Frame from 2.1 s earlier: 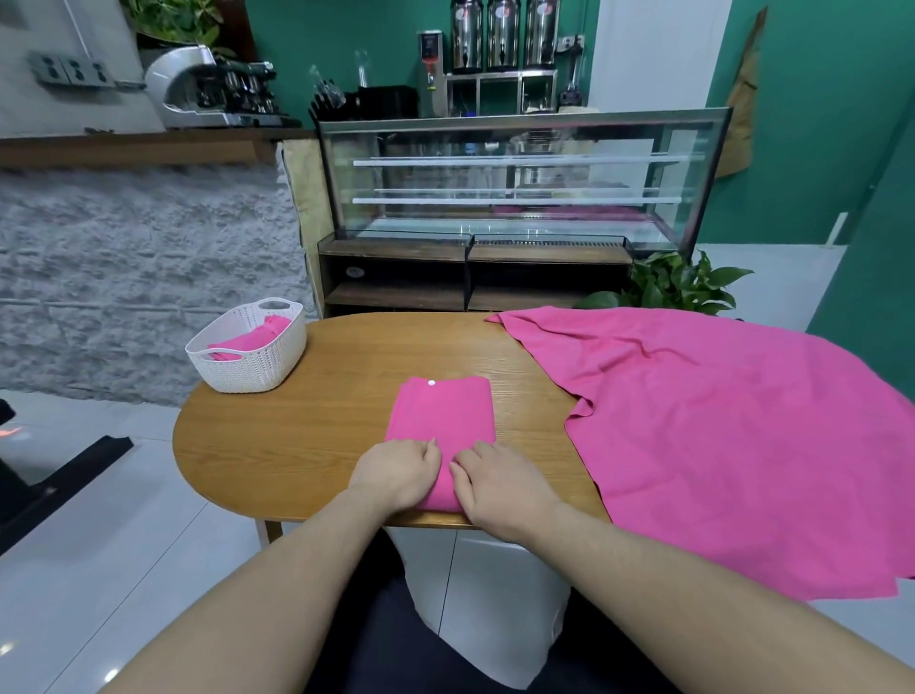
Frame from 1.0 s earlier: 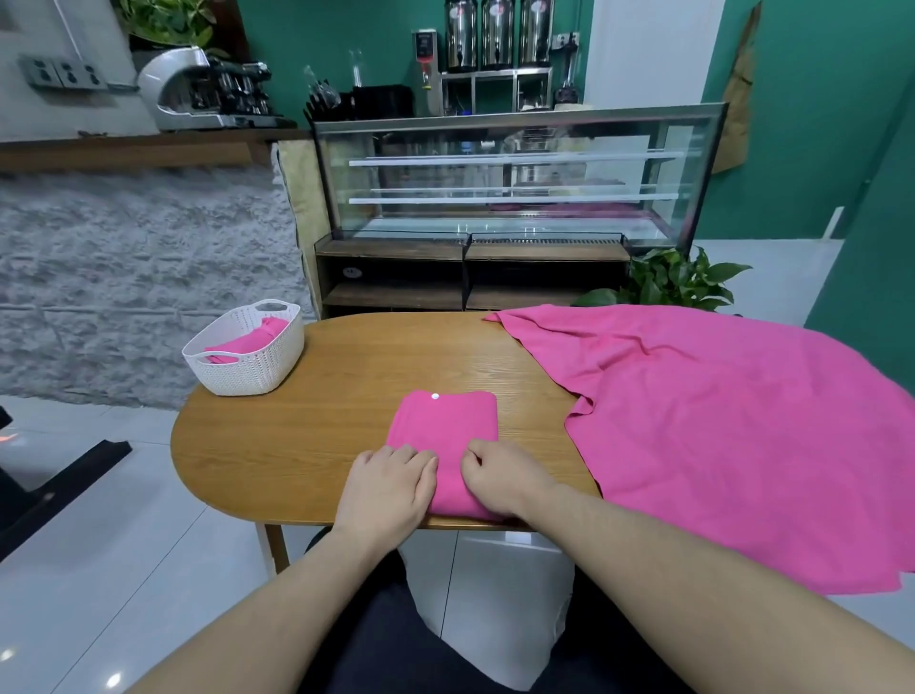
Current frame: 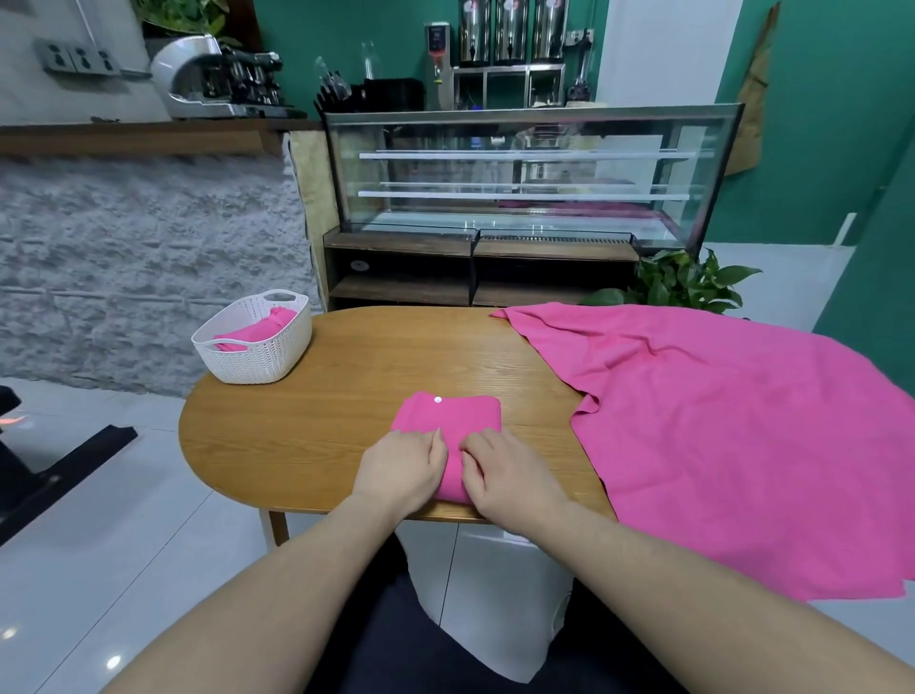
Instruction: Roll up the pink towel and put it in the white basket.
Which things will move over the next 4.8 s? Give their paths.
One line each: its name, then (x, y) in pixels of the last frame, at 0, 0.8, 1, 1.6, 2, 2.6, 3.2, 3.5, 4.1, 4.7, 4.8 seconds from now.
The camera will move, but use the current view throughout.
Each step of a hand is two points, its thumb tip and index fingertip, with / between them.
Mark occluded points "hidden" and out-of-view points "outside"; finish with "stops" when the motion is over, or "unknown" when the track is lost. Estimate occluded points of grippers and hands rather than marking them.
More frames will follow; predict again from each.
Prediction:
pink towel: (448, 448) (449, 450) (450, 453) (448, 458) (453, 464) (459, 453) (472, 459) (442, 433) (456, 432) stops
left hand: (439, 431)/(427, 466) (440, 425)/(430, 455) (442, 428)/(433, 454) (430, 427)/(420, 461) (436, 447)/(434, 458) (461, 451)/(453, 432) (466, 487)/(460, 428) (460, 443)/(433, 421) (476, 407)/(454, 407) (488, 436)/(441, 421) (492, 434)/(442, 422)
right hand: (467, 454)/(474, 464) (470, 452)/(480, 465) (466, 442)/(478, 458) (465, 457)/(479, 465) (471, 437)/(482, 458) (454, 467)/(477, 447) (457, 415)/(472, 413) (508, 404)/(522, 399) (512, 445)/(512, 443) (583, 375)/(572, 386) (580, 366)/(565, 375)

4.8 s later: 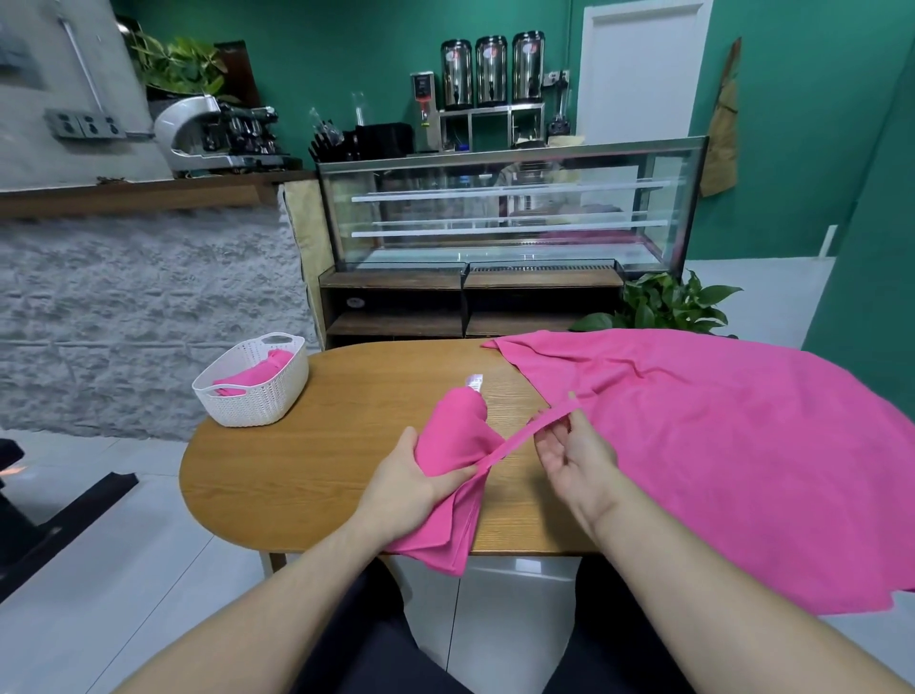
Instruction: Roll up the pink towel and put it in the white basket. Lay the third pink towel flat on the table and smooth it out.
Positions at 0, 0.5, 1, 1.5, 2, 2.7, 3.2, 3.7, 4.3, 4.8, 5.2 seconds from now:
pink towel: (448, 469) (454, 486) (471, 508) (430, 460) (332, 370) (272, 354) (280, 368) (283, 365) (277, 369) stops
pink towel: (723, 445) (723, 445) (723, 445) (723, 445) (723, 445) (723, 445) (723, 445) (723, 445) (723, 445) (723, 445) (729, 423)
left hand: (478, 467)/(431, 457) (491, 496)/(457, 465) (474, 532)/(466, 479) (426, 487)/(427, 423) (331, 384)/(312, 343) (282, 365)/(262, 337) (279, 378)/(268, 344) (290, 375)/(282, 364) (299, 355)/(303, 346) (429, 382)/(434, 386) (529, 414)/(532, 409)
right hand: (559, 396)/(546, 406) (482, 418)/(486, 420) (476, 503)/(461, 442) (432, 460)/(435, 397) (367, 377)/(366, 348) (287, 378)/(271, 376) (292, 384)/(287, 382) (296, 381)/(288, 375) (332, 379)/(315, 366) (469, 386)/(456, 374) (567, 423)/(587, 419)

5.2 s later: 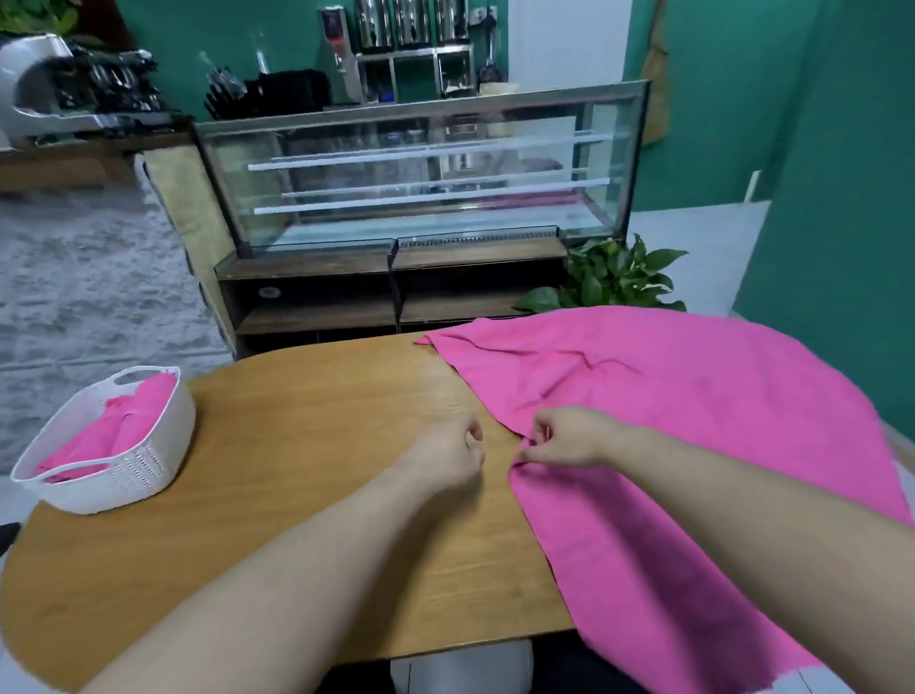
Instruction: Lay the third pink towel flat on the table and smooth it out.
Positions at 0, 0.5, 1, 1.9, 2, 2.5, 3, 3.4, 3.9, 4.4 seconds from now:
pink towel: (701, 429) (714, 450) (694, 441) (587, 392) (582, 389) (547, 388) (532, 370) (528, 367) (496, 370) (487, 379)
left hand: (475, 449)/(479, 439) (548, 477)/(549, 459) (573, 437)/(531, 432) (346, 372)/(353, 360) (382, 391)/(377, 388) (365, 392)/(406, 403) (313, 381)/(320, 354) (330, 361)/(333, 353) (453, 411)/(449, 423) (398, 365)/(421, 395)
right hand: (521, 456)/(544, 447) (558, 476)/(569, 473) (549, 377)/(550, 384) (519, 428)/(536, 437) (505, 426)/(519, 437) (367, 393)/(365, 423) (440, 447)/(450, 399) (485, 395)/(498, 406) (420, 363)/(422, 386) (429, 429)/(441, 378)

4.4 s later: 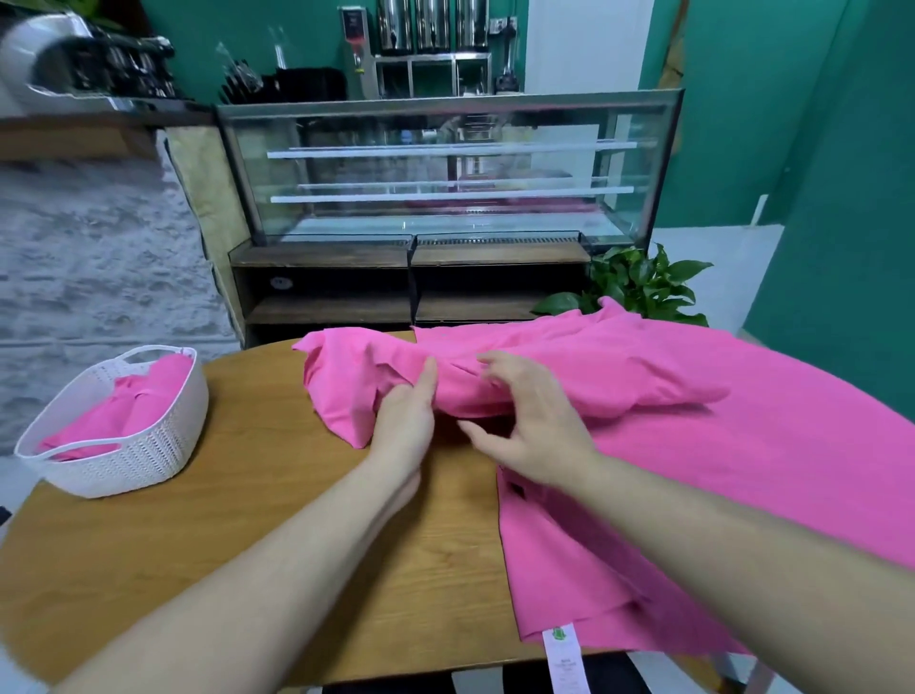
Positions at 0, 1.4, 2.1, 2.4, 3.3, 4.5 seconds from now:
pink towel: (515, 375) (504, 428) (502, 468) (497, 477) (488, 438) (492, 460)
left hand: (431, 352)/(450, 388) (452, 403)/(470, 354) (484, 465)/(478, 283) (428, 368)/(448, 380) (304, 304)/(296, 326) (310, 530)/(314, 528)
right hand: (464, 422)/(478, 369) (496, 388)/(510, 376) (478, 330)/(474, 356) (454, 362)/(523, 328) (502, 493)/(480, 485) (680, 490)/(654, 492)

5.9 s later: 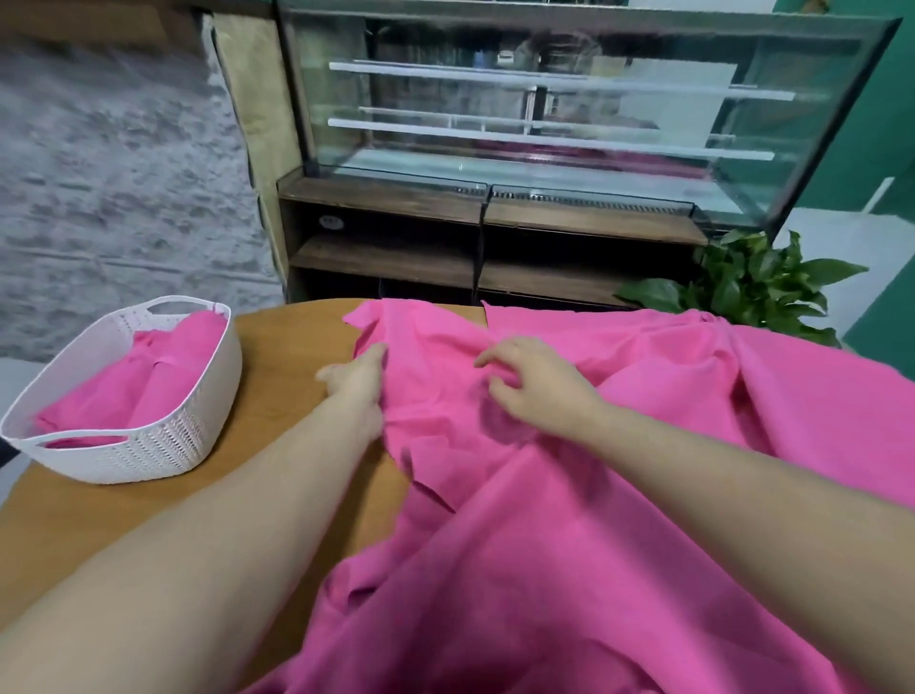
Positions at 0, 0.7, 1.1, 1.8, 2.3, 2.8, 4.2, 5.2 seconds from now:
pink towel: (529, 486) (498, 408) (484, 388) (498, 410) (540, 421) (549, 411) (525, 443) (520, 572)
left hand: (394, 339)/(361, 362) (381, 254)/(372, 265) (313, 283)/(327, 267) (429, 315)/(426, 300) (567, 353)/(556, 335) (542, 335)/(534, 335) (435, 385)/(421, 365) (440, 501)/(428, 491)
right hand: (496, 385)/(480, 374) (449, 352)/(438, 349) (439, 227)/(432, 228) (455, 322)/(448, 315) (582, 319)/(589, 306) (603, 298)/(600, 285) (597, 348)/(597, 332) (569, 616)/(611, 601)

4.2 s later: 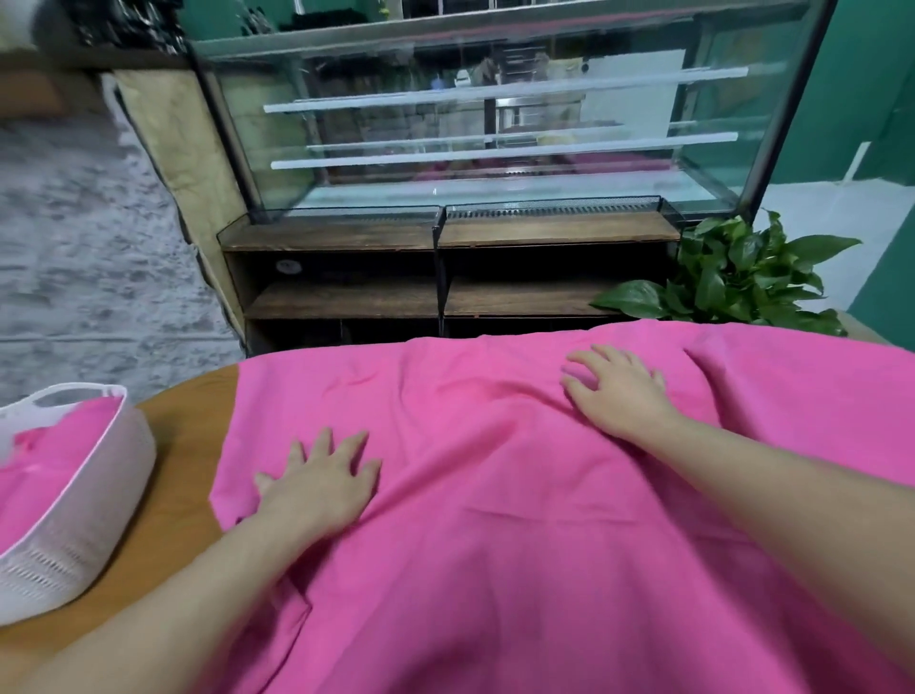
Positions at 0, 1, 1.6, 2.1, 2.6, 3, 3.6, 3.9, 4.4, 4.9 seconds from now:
pink towel: (493, 508) outside outside outside hidden hidden hidden hidden outside outside
left hand: (374, 452)/(361, 427) (337, 661)/(325, 642) outside outside outside unknown
right hand: (566, 379)/(566, 358) outside outside unknown

